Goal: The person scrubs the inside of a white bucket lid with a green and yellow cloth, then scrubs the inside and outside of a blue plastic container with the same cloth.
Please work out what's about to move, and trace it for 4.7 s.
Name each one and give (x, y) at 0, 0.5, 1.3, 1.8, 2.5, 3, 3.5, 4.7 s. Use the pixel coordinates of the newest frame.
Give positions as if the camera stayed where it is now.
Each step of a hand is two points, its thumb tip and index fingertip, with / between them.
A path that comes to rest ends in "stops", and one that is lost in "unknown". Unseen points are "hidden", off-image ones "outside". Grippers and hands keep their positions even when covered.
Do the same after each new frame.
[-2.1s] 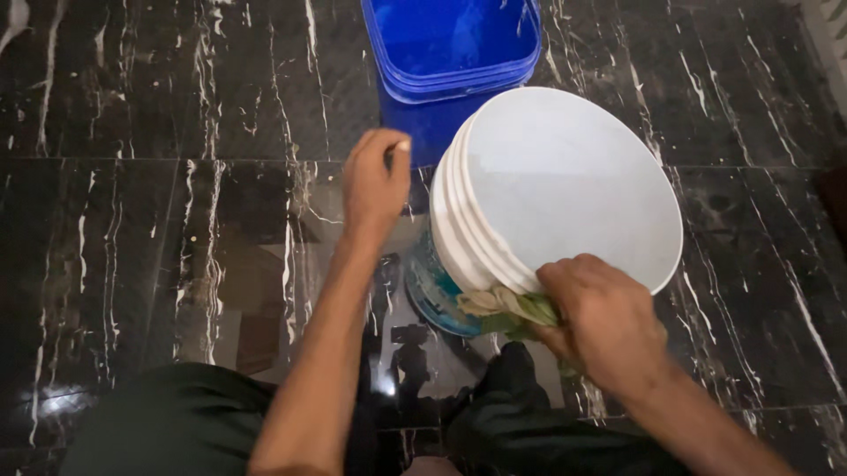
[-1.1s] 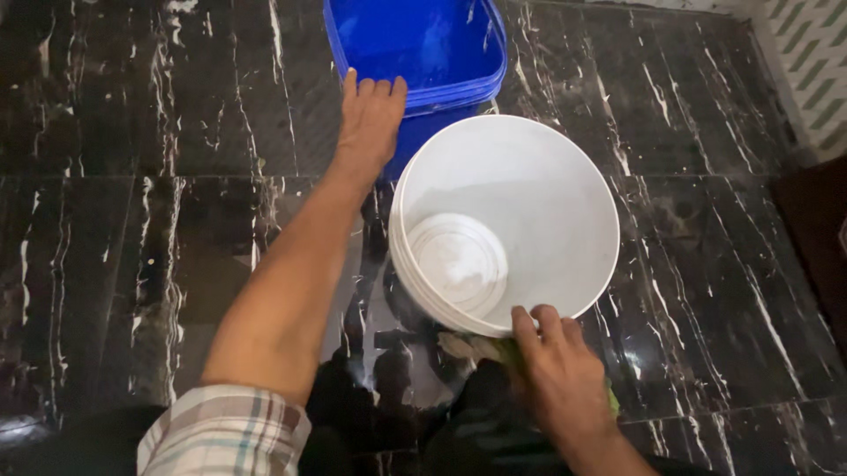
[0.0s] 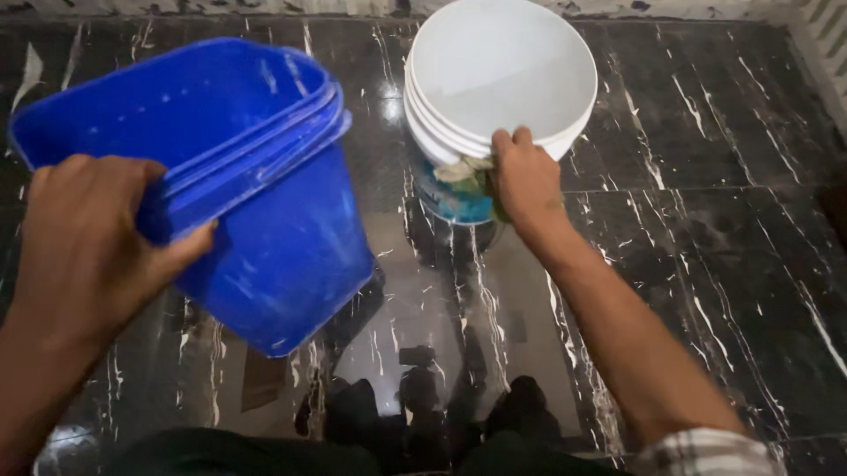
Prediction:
white bucket with teal label: (495, 106) (483, 170) stops
blue square plastic container with handle: (232, 185) (317, 256) (494, 303) (489, 289) (497, 287) (487, 283) stops
green and yellow cloth: (474, 178) (520, 289) (560, 411) (568, 407) (574, 416) (566, 413) (567, 405) (507, 351)
left hand: (205, 237)/(159, 194) (314, 363)/(290, 323) (416, 373)/(432, 363) (506, 399)/(477, 410) outside (504, 472)/outside (478, 445)/(502, 447) (393, 264)/(390, 239)
right hand: (497, 172)/(500, 145) (525, 232)/(531, 214) (569, 347)/(576, 322) (575, 340)/(587, 318) (576, 343)/(586, 321) (572, 340)/(580, 316) (571, 339)/(583, 313) (503, 363)/(514, 353)

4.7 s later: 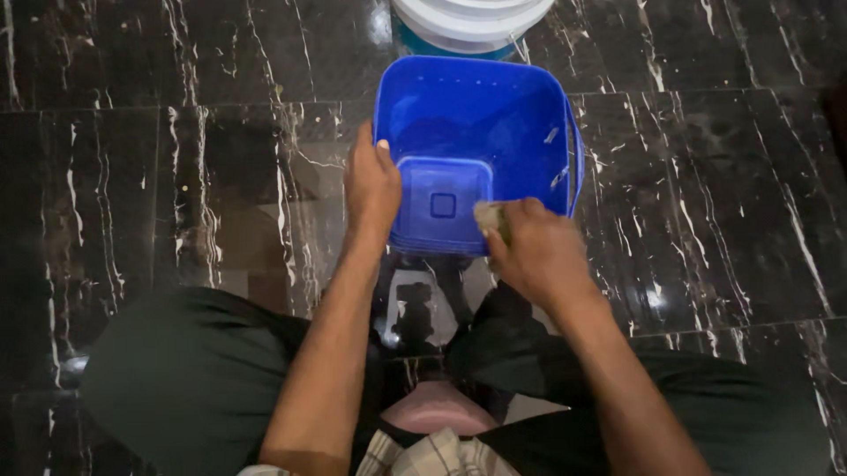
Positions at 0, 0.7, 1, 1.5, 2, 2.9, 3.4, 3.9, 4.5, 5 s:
blue square plastic container with handle: (475, 155) (472, 151) (472, 154) (473, 152) (481, 148) (484, 153) (485, 155) (489, 155) stops
green and yellow cloth: (492, 219) (487, 216) (411, 260) (488, 258) (471, 256) (418, 155) (399, 133) (402, 43) (476, 39) (545, 137)
left hand: (379, 143)/(375, 119) (379, 144)/(370, 117) (378, 143)/(366, 118) (381, 145)/(367, 119) (391, 150)/(372, 125) (386, 141)/(374, 130) (387, 143)/(375, 126) (396, 155)/(379, 122) stops
right hand: (488, 229)/(499, 222) (498, 223)/(504, 222) (402, 220)/(409, 224) (445, 214)/(466, 236) (434, 220)/(441, 228) (413, 126)/(406, 131) (398, 117)/(395, 112) (400, 89)/(385, 55) (468, 72)/(466, 40) (528, 162)/(533, 152)

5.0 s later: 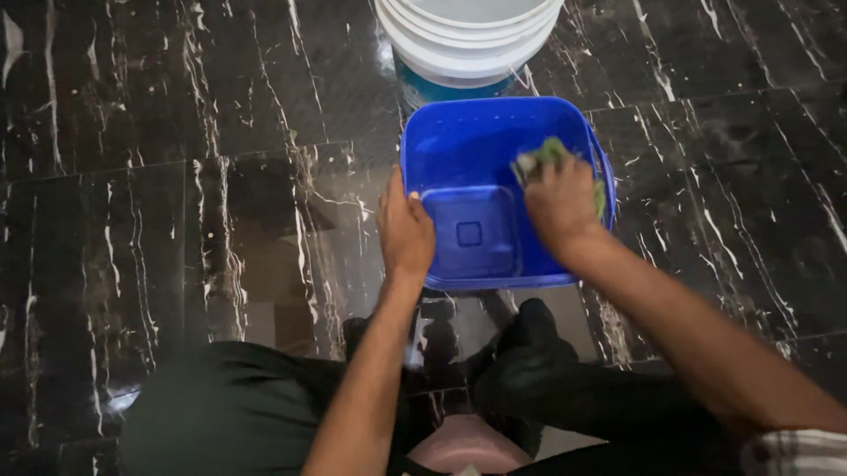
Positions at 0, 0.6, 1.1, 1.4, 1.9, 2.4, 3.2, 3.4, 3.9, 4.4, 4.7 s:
blue square plastic container with handle: (504, 193) (512, 197) (504, 220) (516, 221) (516, 226) (511, 226) (514, 222) (510, 219) (517, 226) (515, 222) (520, 220)
green and yellow cloth: (556, 165) (521, 239) (475, 248) (476, 249) (500, 249) (514, 246) (441, 231) (436, 234) (457, 295) (463, 230) (538, 240)
left hand: (413, 197)/(395, 165) (420, 206)/(402, 176) (407, 215)/(402, 211) (423, 229)/(416, 226) (424, 240)/(417, 241) (420, 248)/(413, 247) (418, 245)/(415, 246) (419, 245)/(415, 246) (424, 246)/(419, 249) stops
right hand: (540, 192)/(545, 180) (518, 286)/(530, 267) (480, 285)/(481, 267) (467, 286)/(470, 271) (496, 275)/(496, 274) (501, 270)/(503, 274) (438, 241)/(445, 212) (430, 237)/(435, 211) (464, 338)/(446, 319) (452, 228)/(462, 220) (502, 223)/(513, 218)

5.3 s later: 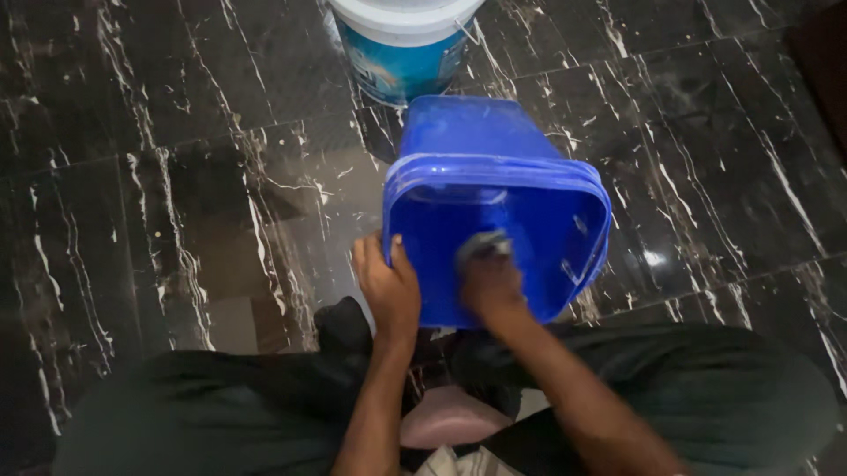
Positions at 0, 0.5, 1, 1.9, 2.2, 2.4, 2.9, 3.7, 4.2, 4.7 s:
blue square plastic container with handle: (491, 212) (488, 214) (483, 210) (483, 210) (486, 210) (480, 206) (483, 209) (473, 212) (483, 213) (490, 211)
green and yellow cloth: (483, 250) (503, 250) (502, 251) (428, 266) (509, 252) (429, 267) (485, 254) (538, 148) (420, 156) (421, 164)
right hand: (470, 286)/(480, 271) (497, 282)/(498, 270) (495, 291)/(494, 273) (429, 306)/(426, 288) (506, 284)/(511, 275) (430, 308)/(431, 299) (481, 283)/(482, 279) (540, 186)/(545, 147) (437, 186)/(430, 154) (429, 197)/(426, 161)

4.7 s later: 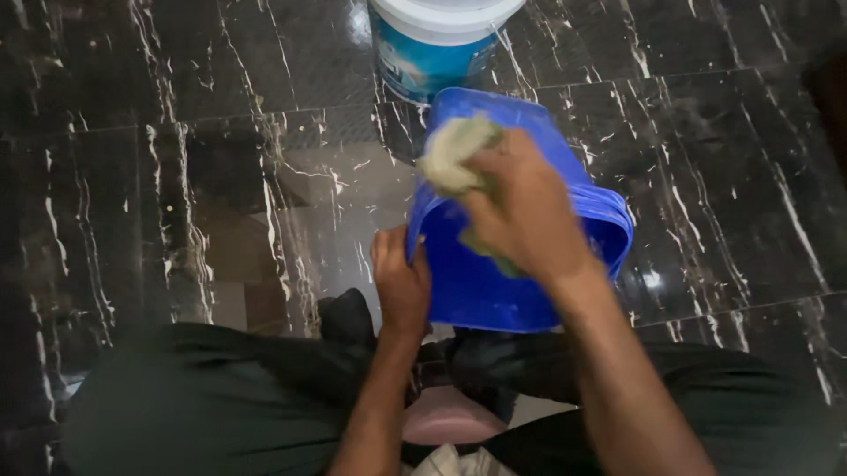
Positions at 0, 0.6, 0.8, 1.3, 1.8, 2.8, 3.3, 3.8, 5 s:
blue square plastic container with handle: (513, 214) (497, 208) (498, 211) (494, 211) (476, 215) (490, 191) (491, 189) (495, 191) (500, 193)
green and yellow cloth: (459, 159) (589, 183) (552, 173) (608, 189) (591, 216) (557, 158) (595, 170) (515, 138) (530, 46)
left hand: (419, 236)/(411, 228) (412, 231)/(405, 224) (416, 231)/(408, 224) (409, 221)/(404, 223) (381, 195)/(370, 197) (449, 184)/(450, 167) (478, 234)/(483, 222) (488, 241)/(491, 226) (486, 245)/(488, 257)
right hand: (464, 192)/(464, 157) (598, 214)/(604, 179) (548, 203)/(553, 167) (623, 210)/(635, 173) (591, 189)/(591, 180) (567, 130)/(566, 105) (602, 159)/(621, 124) (510, 195)/(527, 130) (548, 32)/(561, 9)

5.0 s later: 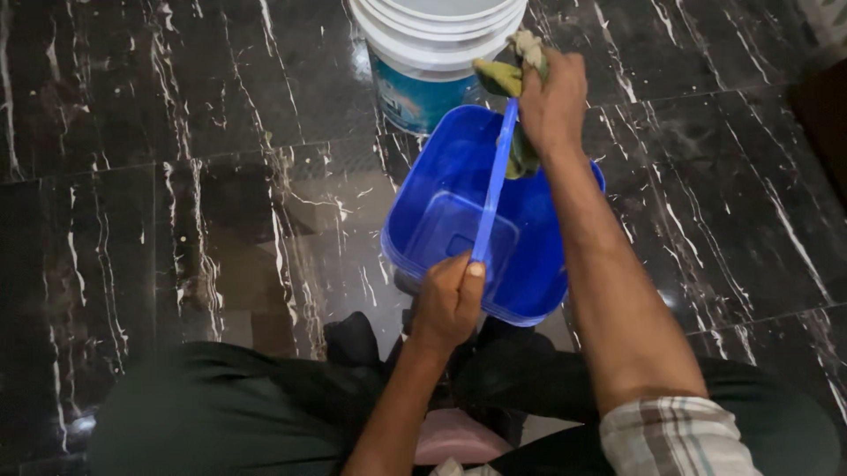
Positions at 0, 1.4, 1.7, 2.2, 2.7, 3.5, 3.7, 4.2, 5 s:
blue square plastic container with handle: (490, 216) (494, 220) (498, 228) (501, 238) (510, 224) (511, 233) (516, 229) (509, 240) (513, 230)
green and yellow cloth: (513, 82) (483, 146) (481, 122) (490, 115) (459, 214) (476, 163) (451, 227) (505, 126) (463, 204)
right hand: (529, 70)/(540, 50) (490, 133)/(492, 116) (493, 82)/(498, 79) (488, 141)/(493, 132) (460, 267)/(456, 242) (465, 222)/(463, 201) (453, 283)/(447, 260) (515, 109)/(522, 97) (475, 252)/(467, 232)

